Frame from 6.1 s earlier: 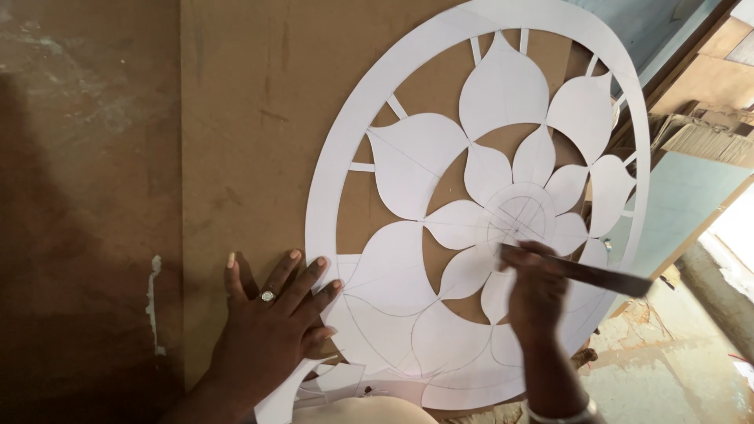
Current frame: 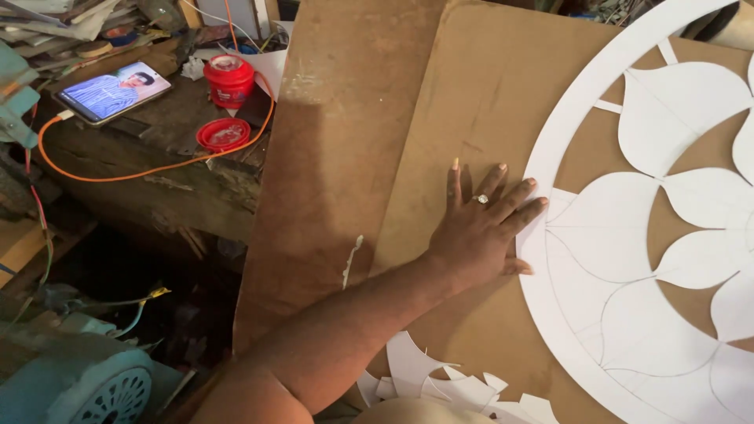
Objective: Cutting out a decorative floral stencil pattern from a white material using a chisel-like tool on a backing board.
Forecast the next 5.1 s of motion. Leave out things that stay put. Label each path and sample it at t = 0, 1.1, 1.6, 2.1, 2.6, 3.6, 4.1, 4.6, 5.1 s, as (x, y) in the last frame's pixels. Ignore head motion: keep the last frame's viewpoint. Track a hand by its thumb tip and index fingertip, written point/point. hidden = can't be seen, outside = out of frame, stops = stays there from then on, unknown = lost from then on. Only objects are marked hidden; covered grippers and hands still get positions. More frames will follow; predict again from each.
white circular floral stencil: (695, 218) (665, 219) (612, 156) (549, 143) (565, 167) (561, 168) (557, 171) (557, 177) (555, 177)
flat metal chisel-like knife: hidden hidden hidden hidden (694, 327) (677, 308) (672, 287) (666, 289) (662, 299)
left hand: (527, 276)/(539, 203) (499, 328)/(505, 260) (495, 370)/(500, 302) (531, 378)/(546, 313) (542, 338)/(561, 296) (544, 321)/(560, 267) stops

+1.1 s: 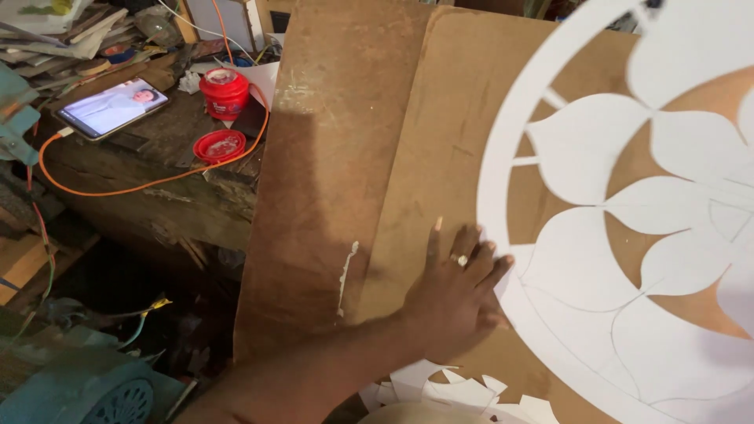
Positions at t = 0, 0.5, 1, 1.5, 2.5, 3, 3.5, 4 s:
white circular floral stencil: (672, 210) (615, 145) (550, 132) (567, 158) (562, 159) (558, 162) (558, 168) (556, 168)
flat metal chisel-like knife: hidden hidden hidden (702, 320) (684, 301) (678, 280) (672, 282) (668, 292)
left hand: (500, 324)/(506, 255) (497, 366)/(502, 297) (534, 373)/(549, 308) (545, 333)/(563, 290) (547, 316)/(562, 261) stops

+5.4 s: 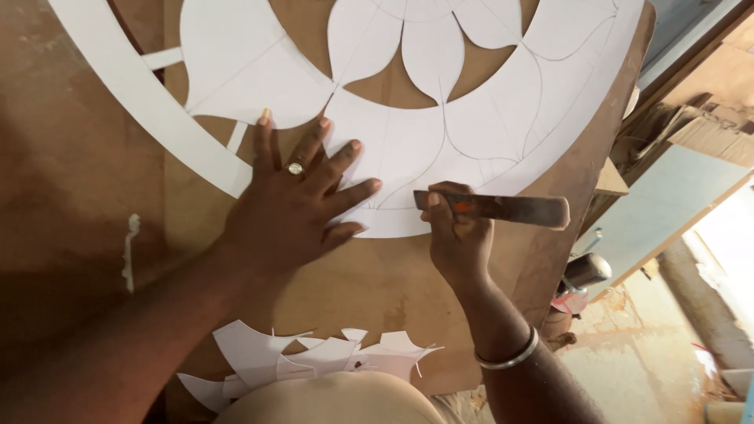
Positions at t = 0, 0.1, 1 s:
flat metal chisel-like knife: (492, 207) (486, 206) (479, 195)
right hand: (434, 195)/(431, 192) (429, 195)/(424, 192) (422, 188)/(415, 189)

